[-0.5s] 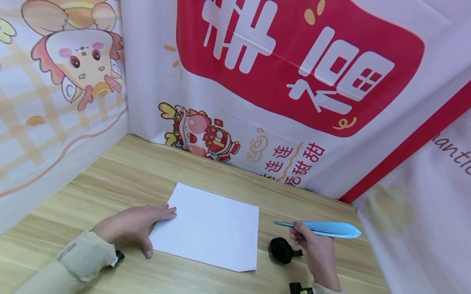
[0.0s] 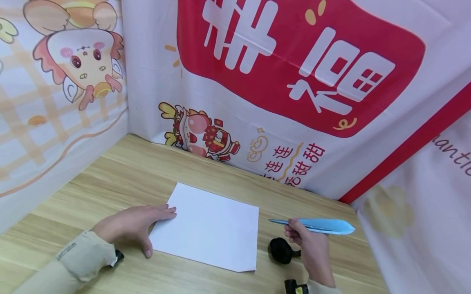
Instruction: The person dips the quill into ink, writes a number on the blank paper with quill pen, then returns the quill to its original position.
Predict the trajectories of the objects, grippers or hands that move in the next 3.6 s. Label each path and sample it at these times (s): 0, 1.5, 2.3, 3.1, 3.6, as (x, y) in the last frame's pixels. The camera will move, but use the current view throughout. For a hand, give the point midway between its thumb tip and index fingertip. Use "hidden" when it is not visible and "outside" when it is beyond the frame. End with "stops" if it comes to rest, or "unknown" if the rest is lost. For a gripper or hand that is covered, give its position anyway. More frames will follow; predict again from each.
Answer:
blue feather quill pen: (313, 225) (294, 216) (284, 212) (273, 207) (266, 206)
right hand: (285, 219) (268, 212) (259, 208) (248, 204) (242, 203)

